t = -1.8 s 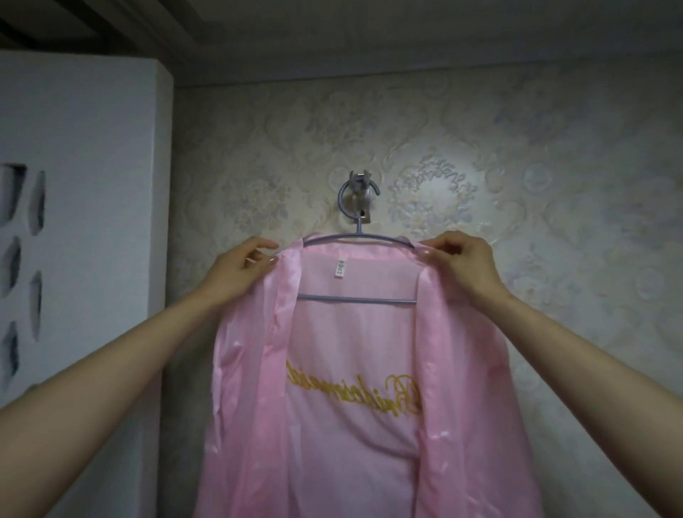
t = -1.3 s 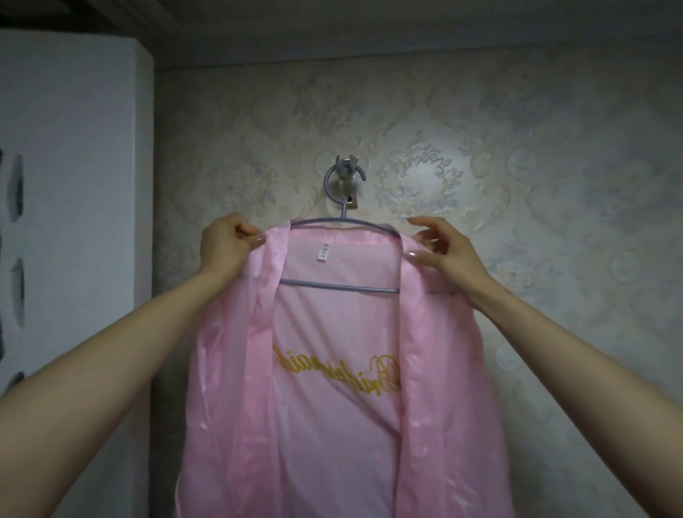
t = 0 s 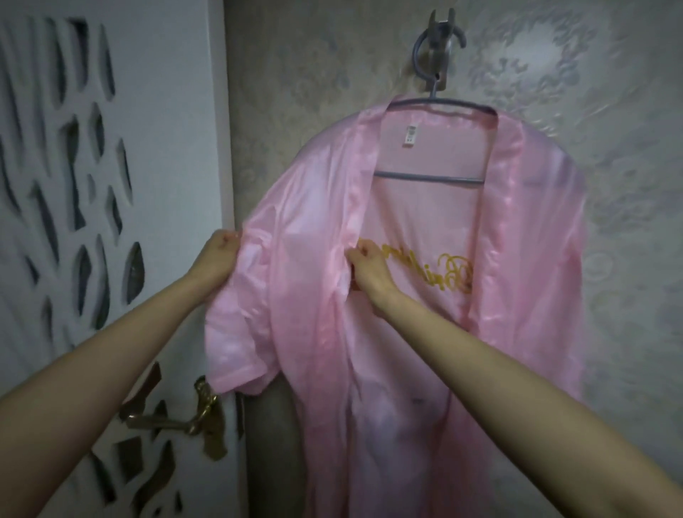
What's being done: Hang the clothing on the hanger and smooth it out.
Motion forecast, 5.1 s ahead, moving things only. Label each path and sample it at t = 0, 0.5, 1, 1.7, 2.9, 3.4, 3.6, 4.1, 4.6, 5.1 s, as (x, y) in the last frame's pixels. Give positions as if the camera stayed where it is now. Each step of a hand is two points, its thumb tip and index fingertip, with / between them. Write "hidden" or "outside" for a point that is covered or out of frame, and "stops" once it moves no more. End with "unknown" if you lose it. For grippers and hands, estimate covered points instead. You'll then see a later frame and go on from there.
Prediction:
pink satin robe: (400, 315) (398, 317) (383, 322) (389, 314) (413, 303) (420, 307) (422, 305) (430, 308) (422, 302) (414, 306)
left hand: (241, 230)/(252, 255) (243, 242)/(240, 230) (260, 257)/(237, 238) (253, 255)/(222, 235) (452, 295)/(448, 298) (422, 303)/(423, 315) (390, 283)/(377, 296) (418, 379)/(426, 384) (399, 344)/(385, 362) (274, 295)/(268, 297)
right hand: (344, 254)/(346, 260) (363, 280)/(367, 268) (384, 306)/(391, 314) (385, 316)/(393, 321) (546, 302)/(548, 302) (552, 292)/(555, 286) (551, 312)/(553, 298) (555, 327)/(548, 311) (556, 306)/(567, 290) (536, 293)/(541, 263)

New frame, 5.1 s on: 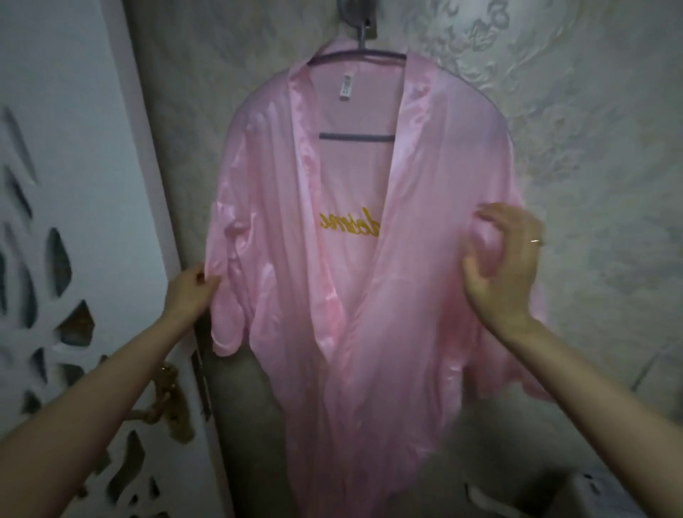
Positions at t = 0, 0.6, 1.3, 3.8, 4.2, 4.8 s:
pink satin robe: (368, 272) (347, 278) (346, 291) (288, 314) (311, 300) (366, 292)
left hand: (222, 274)/(216, 276) (133, 272)/(110, 266) (98, 306)/(56, 312) unknown
right hand: (472, 248)/(476, 218) (180, 345)/(169, 348) (172, 402)/(172, 377) outside (125, 403)/(107, 398) (323, 332)/(306, 319)

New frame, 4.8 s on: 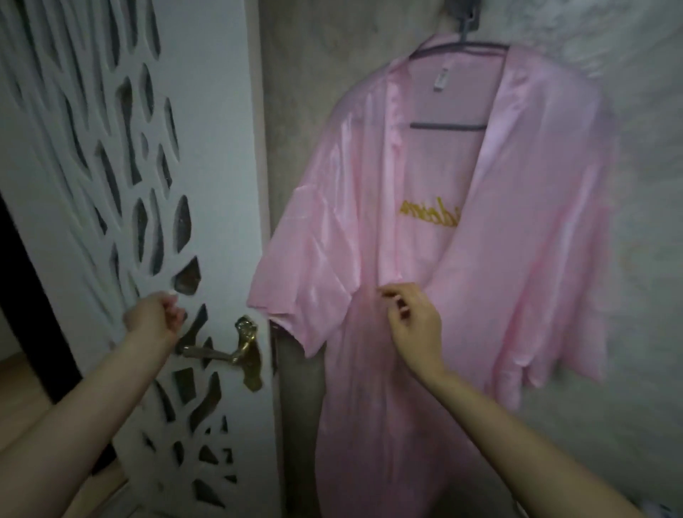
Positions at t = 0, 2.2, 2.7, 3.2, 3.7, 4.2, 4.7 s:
pink satin robe: (438, 272) (464, 263) (520, 261) (437, 260) (434, 254) (433, 255) (435, 260)
left hand: (167, 302)/(172, 296) outside outside (628, 391)/(663, 373) (424, 299)/(415, 263) (351, 340)/(332, 333) (327, 334)/(322, 339)

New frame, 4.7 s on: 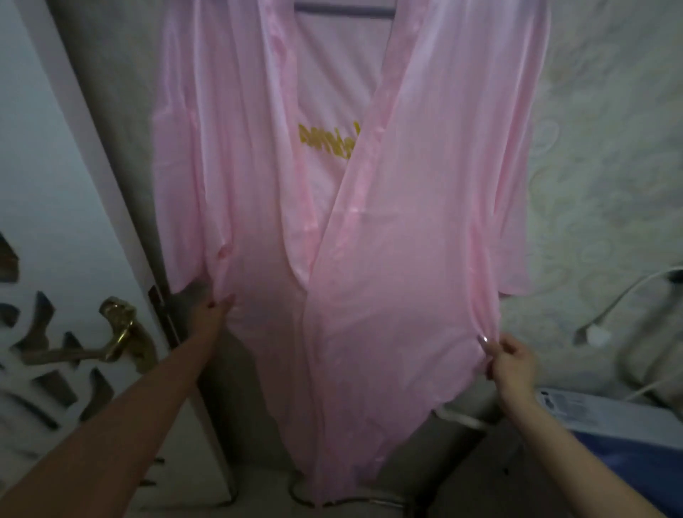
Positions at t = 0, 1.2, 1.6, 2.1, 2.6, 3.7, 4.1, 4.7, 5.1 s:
pink satin robe: (347, 198) (343, 208) (340, 207) (333, 208) (329, 209) (347, 204) (347, 203) (342, 211) (347, 214)
left hand: (233, 299)/(229, 304) (189, 351)/(170, 353) (203, 371)/(202, 375) (146, 359)/(134, 355) (128, 362)/(126, 351) (402, 330)/(372, 298) (352, 334)/(335, 317) (337, 336)/(328, 321) (315, 317)/(299, 318)
right hand: (481, 339)/(488, 353) (486, 347)/(500, 340) (304, 305)/(326, 276) (281, 331)/(297, 345) (289, 348)/(302, 354) (437, 376)/(437, 366) (475, 359)/(495, 365) (455, 379)/(458, 376) (463, 389)/(461, 388)

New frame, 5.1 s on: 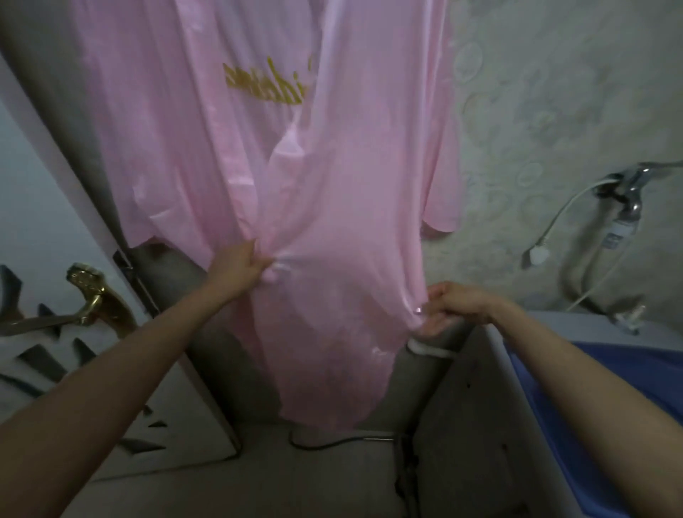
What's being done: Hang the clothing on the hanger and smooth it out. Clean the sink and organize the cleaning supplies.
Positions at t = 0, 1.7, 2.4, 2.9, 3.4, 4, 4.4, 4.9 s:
pink satin robe: (293, 160) (259, 190) hidden hidden hidden hidden hidden hidden
left hand: (275, 262)/(261, 266) (117, 403)/(121, 401) unknown
right hand: (418, 314)/(417, 313) (229, 402)/(229, 405) outside unknown

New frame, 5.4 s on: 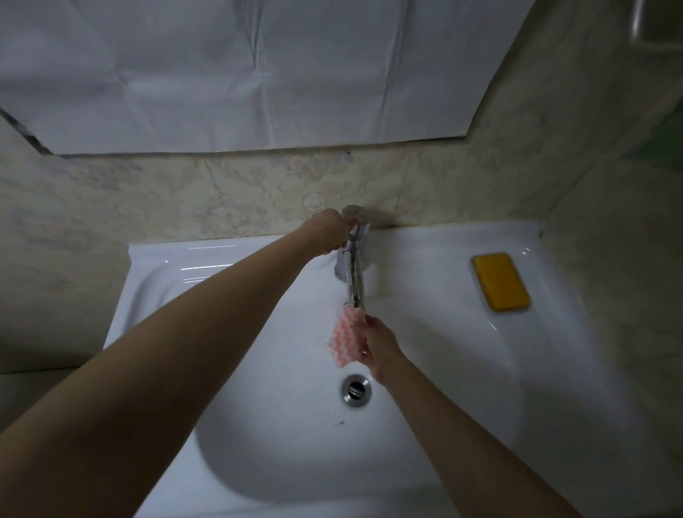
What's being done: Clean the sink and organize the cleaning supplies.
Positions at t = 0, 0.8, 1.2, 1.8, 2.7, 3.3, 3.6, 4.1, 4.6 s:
pink and white checked cloth: (348, 336) (348, 339) (348, 338) (347, 335) (203, 314) (193, 292) (274, 269) (223, 281) (145, 470)
chrome faucet lever: (348, 220) (335, 232) stops
left hand: (353, 222)/(342, 244) (310, 210)/(328, 238) (317, 364)/(320, 365) (227, 369)/(213, 339) (105, 405)/(118, 335) (109, 401)/(118, 332) (119, 382)/(124, 329) (107, 373)/(121, 335) (97, 367)/(114, 337)
right hand: (348, 320)/(344, 322) (342, 328)/(350, 337) (337, 321)/(332, 325) (342, 326)/(345, 322) (214, 338)/(195, 324) (166, 317)/(175, 287) (254, 287)/(270, 264) (187, 304)/(211, 282) outside/(107, 482)

